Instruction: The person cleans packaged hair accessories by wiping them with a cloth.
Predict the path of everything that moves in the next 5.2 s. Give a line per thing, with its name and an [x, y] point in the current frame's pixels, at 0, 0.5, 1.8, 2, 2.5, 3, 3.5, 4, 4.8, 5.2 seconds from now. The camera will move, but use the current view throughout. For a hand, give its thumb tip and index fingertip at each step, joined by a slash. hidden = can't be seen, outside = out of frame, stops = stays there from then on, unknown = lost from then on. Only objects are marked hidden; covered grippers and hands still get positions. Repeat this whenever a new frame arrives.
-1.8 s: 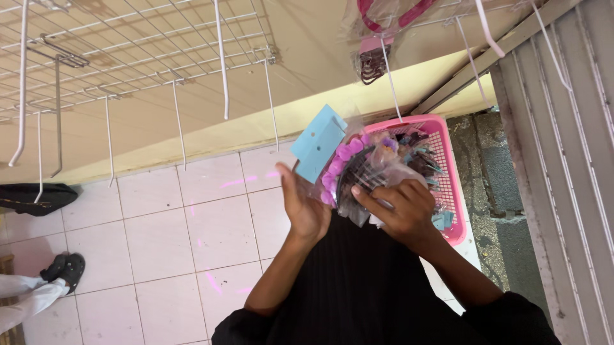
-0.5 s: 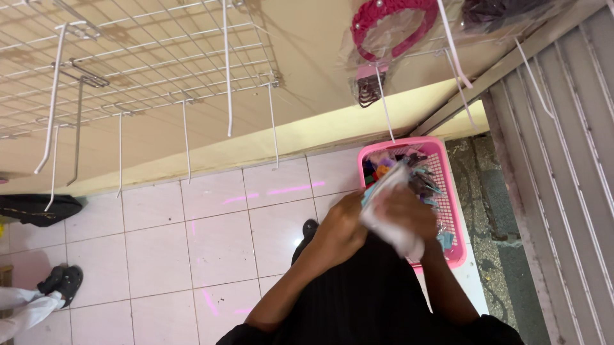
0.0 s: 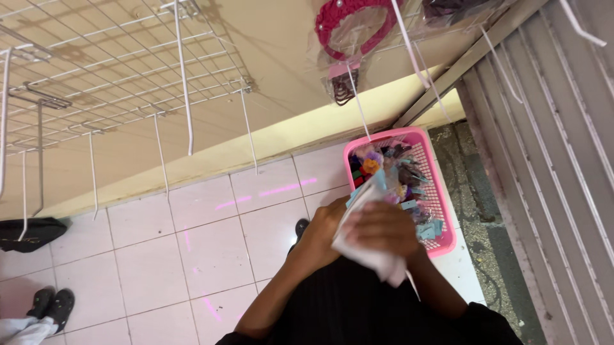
packaged purple flower hair comb with blue card: [369, 187] [353, 200] [319, 203] [313, 203] hidden hidden hidden [283, 223] [302, 231] [304, 216]
white wiping cloth: [369, 240] [385, 212] [332, 237] [332, 242] [364, 255] [383, 226] [333, 234] [317, 223] [321, 248] [306, 252]
left hand: [357, 228]/[364, 201] [352, 229]/[353, 209] [318, 233]/[318, 209] [320, 240]/[316, 214] [353, 257]/[342, 240] [380, 242]/[369, 229] [341, 240]/[333, 237] [287, 228]/[288, 208] [309, 255]/[310, 234] [302, 243]/[301, 215]
right hand: [393, 268]/[357, 240] [371, 219]/[371, 204] [313, 231]/[311, 214] [315, 234]/[313, 227] [363, 270]/[341, 248] [361, 227]/[346, 216] [334, 243]/[314, 217] [319, 225]/[311, 201] [318, 246]/[317, 230] [295, 259]/[288, 248]

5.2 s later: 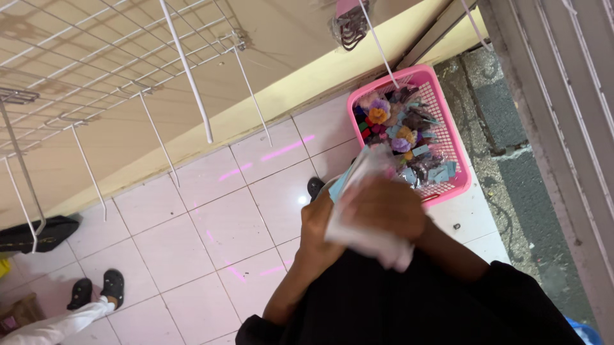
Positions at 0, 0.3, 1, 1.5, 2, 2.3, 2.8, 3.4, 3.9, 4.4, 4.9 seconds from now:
packaged purple flower hair comb with blue card: [351, 178] [357, 174] [366, 160] [325, 169] [330, 172] [317, 182] [321, 180] [318, 167] [320, 173] [348, 166] [361, 158]
white wiping cloth: [365, 216] [359, 234] [358, 230] [355, 176] [401, 146] [361, 195] [358, 184] [379, 184] [367, 181] [363, 196] [392, 176]
left hand: [351, 207]/[349, 178] [353, 206]/[346, 176] [355, 202]/[341, 172] [334, 181]/[331, 164] [313, 177]/[309, 156] [307, 180]/[306, 170] [308, 176]/[303, 159] [300, 164]/[297, 151] [299, 175]/[298, 163] [327, 191]/[331, 190] [339, 176]/[342, 161]
right hand: [353, 224]/[347, 214] [355, 226]/[351, 219] [343, 229]/[343, 219] [336, 175]/[349, 149] [383, 156]/[387, 136] [344, 187]/[349, 175] [355, 190]/[353, 182] [380, 181]/[369, 177] [359, 185]/[358, 178] [355, 211]/[355, 205] [379, 197]/[378, 181]

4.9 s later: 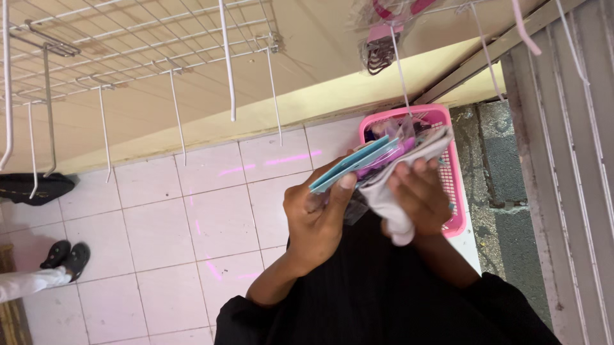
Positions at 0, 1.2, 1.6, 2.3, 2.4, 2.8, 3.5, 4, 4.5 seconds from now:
packaged purple flower hair comb with blue card: [369, 163] [355, 137] [339, 144] [346, 194] [340, 185] [351, 176] [360, 173] [373, 170] [373, 177]
packaged red hair clip with blue card: hidden hidden hidden [317, 216] [313, 214] [325, 217] [348, 221] [353, 223] [344, 212]
white wiping cloth: [395, 187] [380, 175] [376, 214] [391, 196] [398, 186] [356, 219] [408, 200] [392, 203] [377, 215]
left hand: [347, 175]/[351, 163] [330, 153]/[336, 148] [312, 156]/[315, 147] [332, 199]/[337, 199] [324, 194]/[332, 196] [324, 196]/[333, 200] [337, 193]/[346, 186] [331, 191]/[354, 192] [331, 189]/[352, 190]
right hand: [379, 205]/[381, 189] [368, 204]/[368, 182] [397, 204]/[383, 191] [399, 197]/[384, 183] [403, 187]/[391, 170] [346, 238]/[337, 241] [402, 232]/[402, 204] [385, 238]/[387, 203] [373, 202]/[375, 199]

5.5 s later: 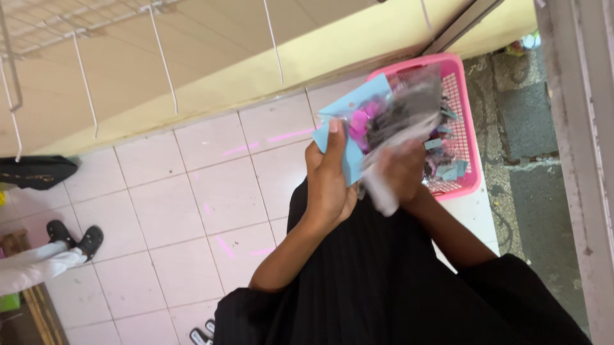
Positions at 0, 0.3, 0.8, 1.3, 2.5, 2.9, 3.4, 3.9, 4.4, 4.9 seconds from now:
packaged purple flower hair comb with blue card: [379, 117] [368, 111] [366, 66] [383, 36] [377, 46] [375, 56] [368, 106] [362, 118] [356, 101] [359, 105]
packaged red hair clip with blue card: [349, 163] [343, 166] hidden hidden hidden hidden hidden hidden [374, 40] [391, 45]
white wiping cloth: [389, 165] [393, 155] [373, 107] [394, 77] [375, 119] [372, 111] [405, 137] [417, 151] [427, 102] [431, 123]
left hand: [330, 126]/[355, 126] [320, 126]/[344, 128] [345, 104]/[363, 104] [365, 73]/[384, 67] [330, 70]/[359, 63] [350, 91]/[367, 85] [331, 89]/[343, 99] [332, 87]/[336, 86] [343, 69]/[358, 43] [351, 85]/[366, 71]
right hand: [370, 167]/[373, 157] [375, 174]/[380, 155] [368, 126]/[375, 83] [385, 92]/[390, 44] [378, 132]/[358, 113] [364, 135]/[360, 96] [415, 105]/[405, 95] [408, 139]/[402, 119] [389, 143]/[385, 117] [376, 116]/[383, 105]

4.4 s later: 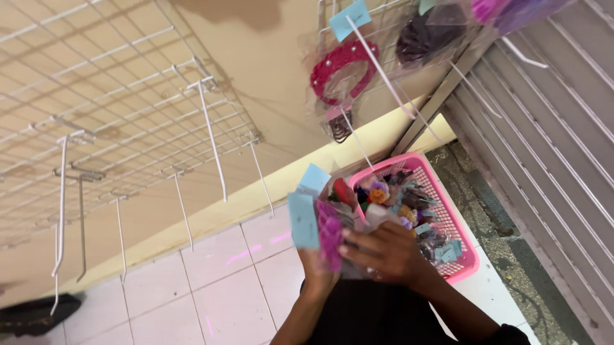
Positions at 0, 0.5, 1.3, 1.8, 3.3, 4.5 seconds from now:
packaged purple flower hair comb with blue card: [326, 232] [330, 230] [496, 98] outside hidden hidden
packaged red hair clip with blue card: [331, 190] [346, 186] [333, 187] [494, 138] [361, 132] [339, 285]
white wiping cloth: [382, 218] [386, 229] [364, 214] stops
left hand: [313, 213]/[322, 190] [323, 216]/[332, 205] [305, 195]/[320, 178] [498, 140]/outside [338, 116]/[334, 91] [308, 299]/[318, 261]
right hand: [357, 260]/[348, 243] [345, 237]/[348, 230] [524, 131]/[550, 80] outside unknown

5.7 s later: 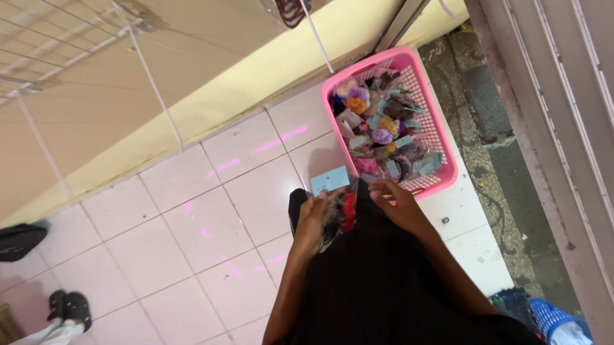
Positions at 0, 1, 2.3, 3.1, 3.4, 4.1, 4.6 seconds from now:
packaged red hair clip with blue card: [338, 203] [306, 182] [264, 236] [213, 219] [211, 218] [237, 250] [247, 267]
white wiping cloth: [348, 123] [343, 146] [237, 296] [226, 272] [236, 267] [272, 317] [307, 332]
left hand: [322, 192]/[339, 190] [298, 176]/[305, 172] [227, 245]/[256, 225] [190, 234]/[227, 209] [181, 231]/[227, 206] [227, 310]/[228, 254] [274, 342]/[252, 273]
right hand: [369, 202]/[369, 189] [337, 157]/[347, 141] [260, 332]/[249, 315] [223, 288]/[235, 228] [239, 275]/[240, 232] [248, 301]/[246, 291] [294, 320]/[278, 296]

